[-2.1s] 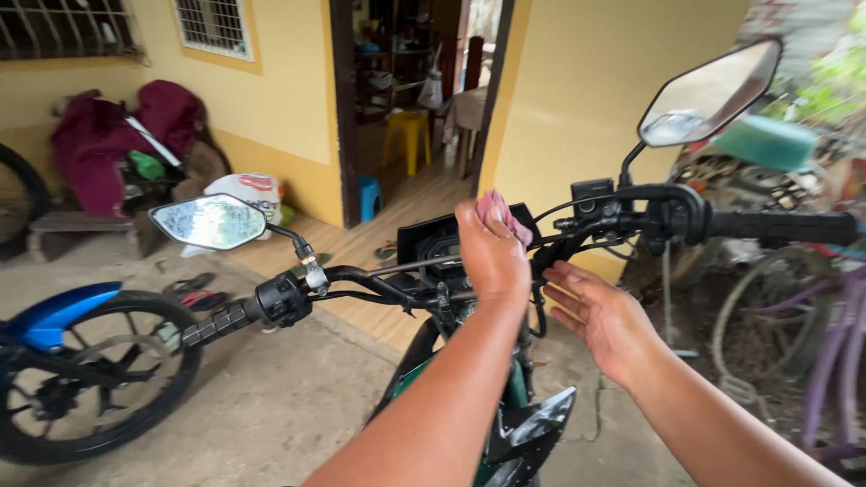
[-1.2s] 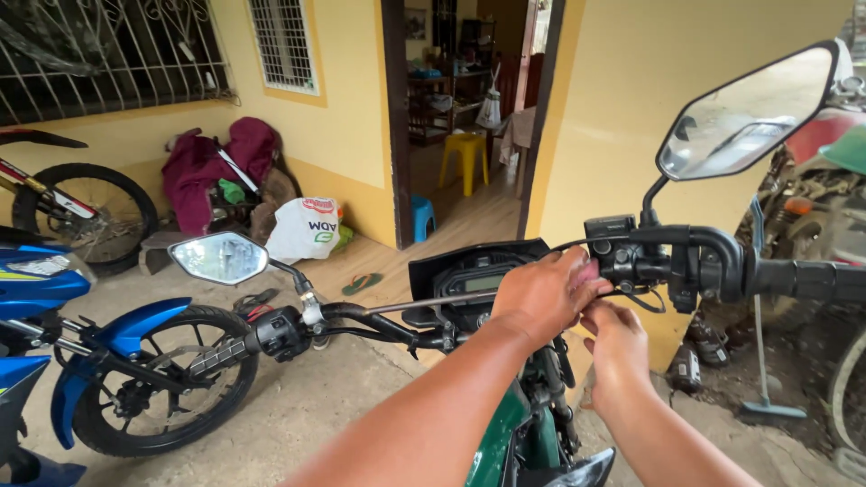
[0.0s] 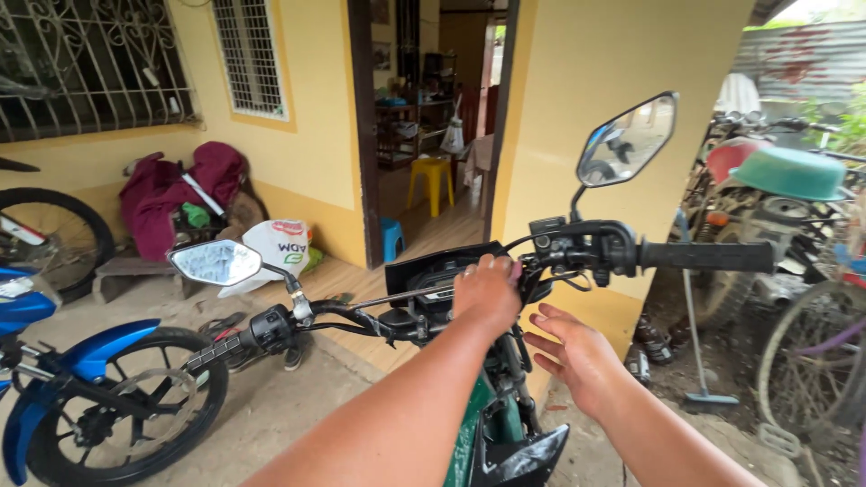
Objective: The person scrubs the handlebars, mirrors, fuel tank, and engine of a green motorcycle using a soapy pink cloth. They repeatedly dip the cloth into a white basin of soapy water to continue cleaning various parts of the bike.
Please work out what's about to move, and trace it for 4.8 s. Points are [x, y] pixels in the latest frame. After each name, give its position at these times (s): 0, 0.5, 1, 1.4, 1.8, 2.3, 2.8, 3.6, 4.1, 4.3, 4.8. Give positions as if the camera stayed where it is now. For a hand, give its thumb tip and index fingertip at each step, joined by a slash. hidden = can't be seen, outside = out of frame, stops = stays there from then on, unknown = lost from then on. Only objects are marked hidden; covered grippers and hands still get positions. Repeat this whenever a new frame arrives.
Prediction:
pink cloth: [511, 268] [488, 263] [509, 241] [522, 227] [535, 213] [544, 235] [555, 226] [551, 227] [515, 265] [540, 240] [545, 252]
black-framed motorcycle mirror: [628, 141] [628, 141] [628, 141] [628, 141] [628, 141] [647, 145] [656, 153] stops
left hand: [512, 273]/[507, 270] [488, 255]/[491, 286] [547, 228]/[545, 225] [508, 240]/[513, 243] [543, 226]/[551, 206] [556, 212]/[555, 234] [558, 226]/[554, 227] [562, 220]/[558, 231] [520, 255]/[506, 274] [540, 224]/[531, 227] [536, 247]/[531, 251]
right hand: [542, 320]/[540, 309] [567, 311]/[559, 296] [582, 246]/[592, 218] [563, 247]/[570, 224] [594, 174]/[603, 170] [633, 186]/[643, 169] [586, 255]/[590, 220] [587, 261]/[590, 224] [590, 260]/[581, 223] [584, 257]/[580, 225] [581, 255]/[578, 223]

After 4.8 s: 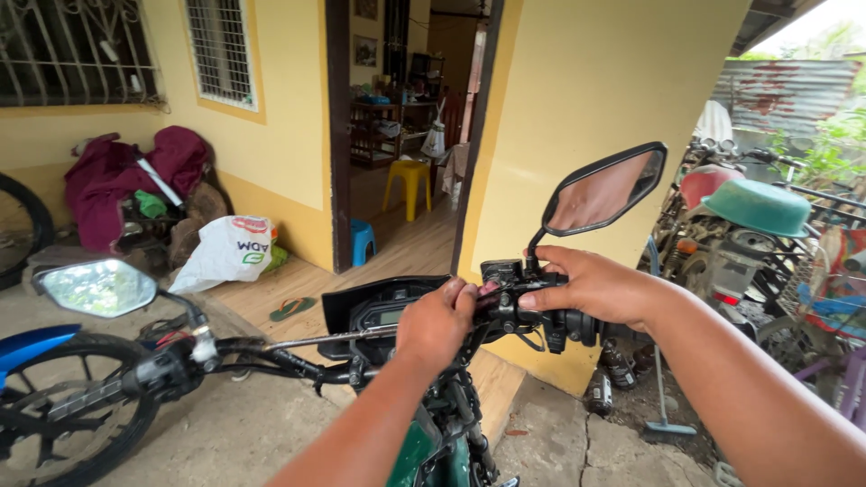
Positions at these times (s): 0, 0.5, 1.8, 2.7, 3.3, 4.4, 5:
pink cloth: [484, 291] [512, 262] [498, 361] [545, 355] [562, 283] [515, 289] [547, 322]
left hand: [473, 286]/[471, 288] [504, 253]/[508, 267] [507, 384]/[490, 355] [483, 313]/[530, 323] [578, 296]/[557, 282] [647, 290]/[631, 294] [565, 398]/[595, 338]
right hand: [520, 302]/[524, 259] [519, 306]/[516, 273] [544, 254]/[529, 255] [581, 333]/[567, 275] [610, 353]/[596, 297] [631, 356]/[647, 325] [623, 341]/[638, 311]

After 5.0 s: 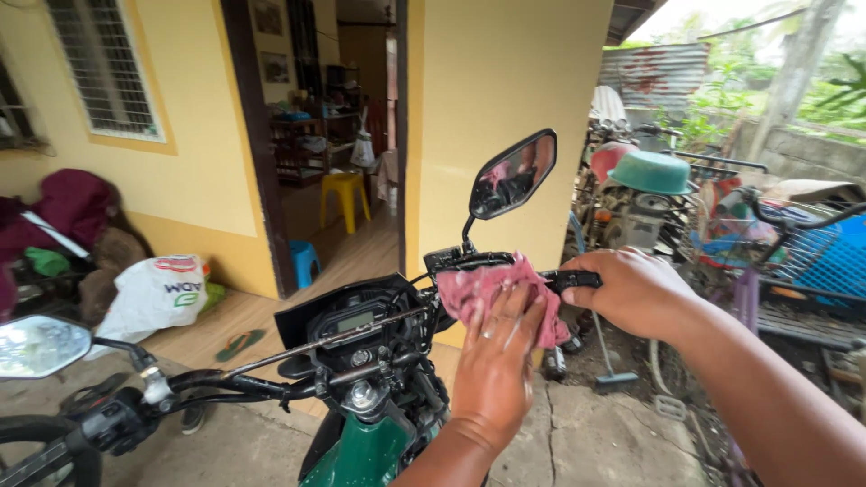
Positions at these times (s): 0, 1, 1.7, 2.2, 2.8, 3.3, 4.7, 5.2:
pink cloth: [501, 294] [510, 284] [577, 253] [564, 253] [601, 274] [544, 284] [608, 279] [576, 231]
left hand: [526, 354]/[541, 298] [534, 292]/[539, 261] [590, 243]/[563, 275] [583, 224]/[574, 251] [660, 277]/[635, 260] [627, 246]/[615, 263] [647, 287]/[599, 262] [584, 222]/[571, 237]
right hand: [562, 298]/[569, 273] [560, 297]/[562, 278] [566, 306]/[580, 304] [580, 286]/[574, 277] [625, 306]/[599, 299] [619, 299]/[599, 306] [638, 267]/[614, 265] [642, 258]/[614, 258]

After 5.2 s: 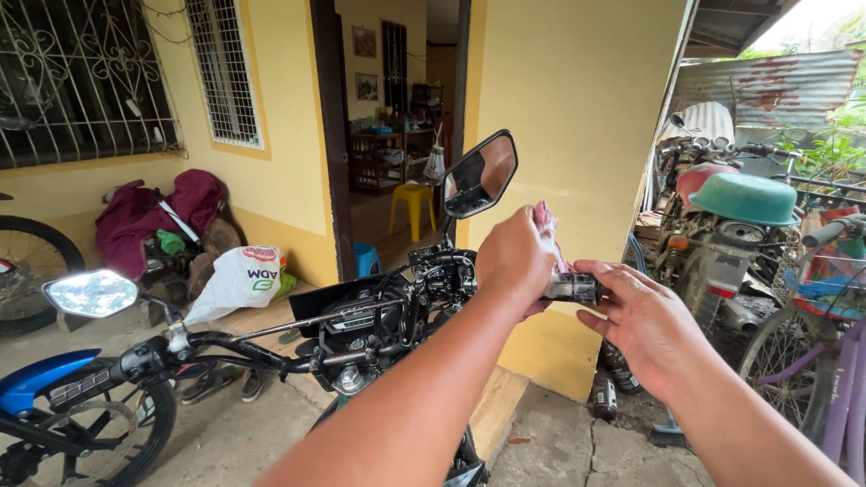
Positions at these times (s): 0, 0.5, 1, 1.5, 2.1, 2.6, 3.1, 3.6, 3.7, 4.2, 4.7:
pink cloth: [545, 237] [553, 287] [539, 266] [503, 253] [494, 277] [512, 266] [514, 263] [505, 248] [500, 251] [468, 315] [451, 267]
left hand: [550, 227]/[544, 242] [561, 287]/[550, 263] [530, 194]/[535, 236] [484, 243]/[486, 236] [529, 251]/[507, 284] [508, 295]/[519, 245] [523, 255]/[519, 247] [506, 241]/[492, 240] [497, 258]/[484, 247] [478, 351]/[454, 299] [466, 321]/[450, 276]
right hand: [604, 269]/[580, 268] [602, 263]/[573, 275] [582, 272]/[566, 278] [537, 271]/[527, 272] [518, 295]/[513, 290] [521, 307]/[517, 301] [509, 309]/[505, 308] [516, 295]/[509, 294] [514, 289]/[514, 290] [495, 279]/[488, 264] [486, 278]/[480, 256]

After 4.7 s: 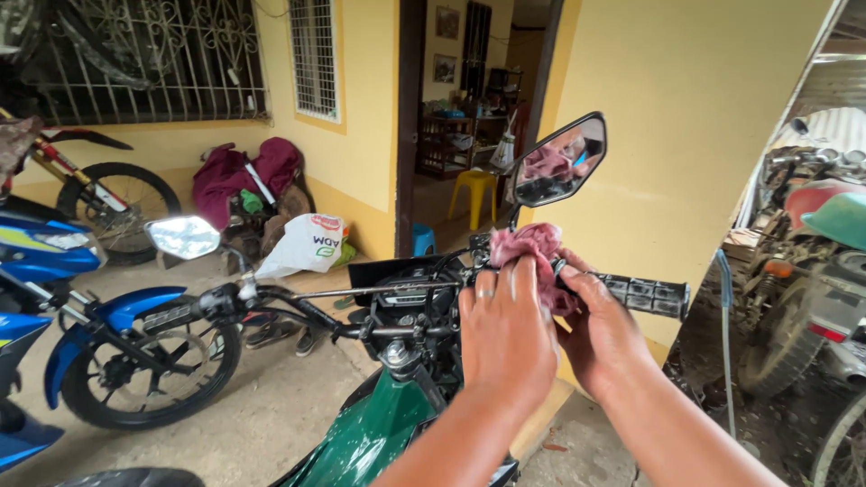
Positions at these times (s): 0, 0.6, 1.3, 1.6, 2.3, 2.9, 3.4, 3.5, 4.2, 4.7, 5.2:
pink cloth: [532, 257] [518, 304] [498, 271] [503, 271] [532, 318] [532, 335] [570, 132] [582, 156] [527, 228] [561, 218] [586, 254]
black-framed motorcycle mirror: [560, 161] [560, 161] [560, 161] [560, 161] [560, 161] [560, 161] [560, 161] [558, 164] [545, 180] [566, 175] [590, 169]
left hand: [543, 317]/[530, 267] [504, 306]/[503, 270] [531, 305]/[521, 258] [516, 291]/[517, 264] [522, 295]/[504, 275] [513, 293]/[511, 290] [586, 154]/[593, 124] [608, 172]/[609, 129] [542, 222]/[540, 208] [614, 116]/[617, 119] [635, 141]/[605, 165]
right hand: [568, 274]/[562, 251] [570, 267]/[567, 250] [564, 265]/[560, 245] [564, 269]/[561, 251] [568, 271]/[562, 251] [579, 301]/[569, 305] [633, 164]/[621, 157] [636, 152]/[611, 156] [616, 160]/[597, 158] [636, 170]/[626, 165] [581, 257]/[573, 268]

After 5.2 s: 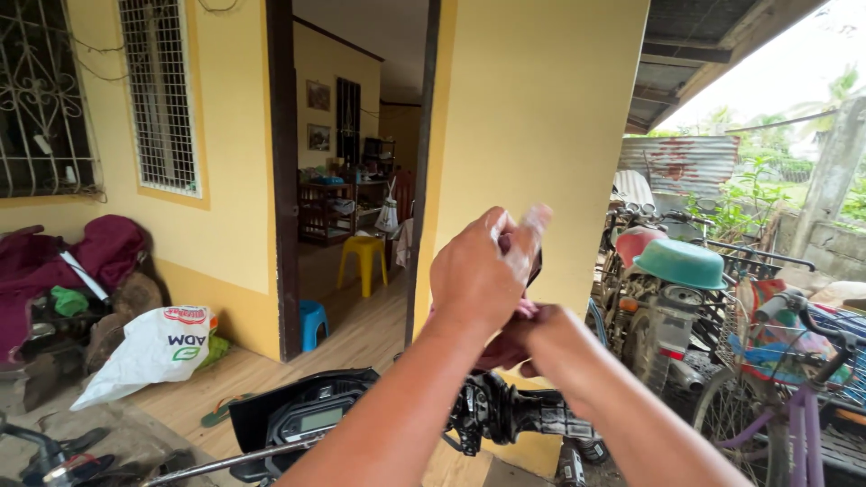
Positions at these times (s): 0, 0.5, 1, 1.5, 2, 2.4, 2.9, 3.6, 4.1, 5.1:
pink cloth: [507, 331] [502, 261] [515, 262] [490, 280] [503, 271] [529, 259] [512, 259] [522, 192] [453, 236] [419, 289]
black-framed motorcycle mirror: [528, 264] [504, 276] [525, 297] [511, 267] [494, 276] [493, 266] [502, 262] [543, 221] [486, 226] [466, 230]
left hand: [539, 224]/[512, 245] [512, 272]/[497, 257] [534, 261]/[510, 252] [493, 300]/[471, 279] [505, 273]/[483, 259] [510, 250]/[506, 257] [472, 224]/[483, 237] [482, 138]/[484, 157] [413, 209]/[412, 220] [396, 243]/[402, 262]
right hand: [500, 333]/[493, 344] [554, 245]/[528, 224] [547, 238]/[530, 235] [488, 288]/[492, 292] [515, 260]/[511, 248] [532, 250]/[523, 231] [503, 258]/[506, 241] [562, 166]/[550, 158] [465, 191]/[446, 205] [417, 285]/[410, 293]

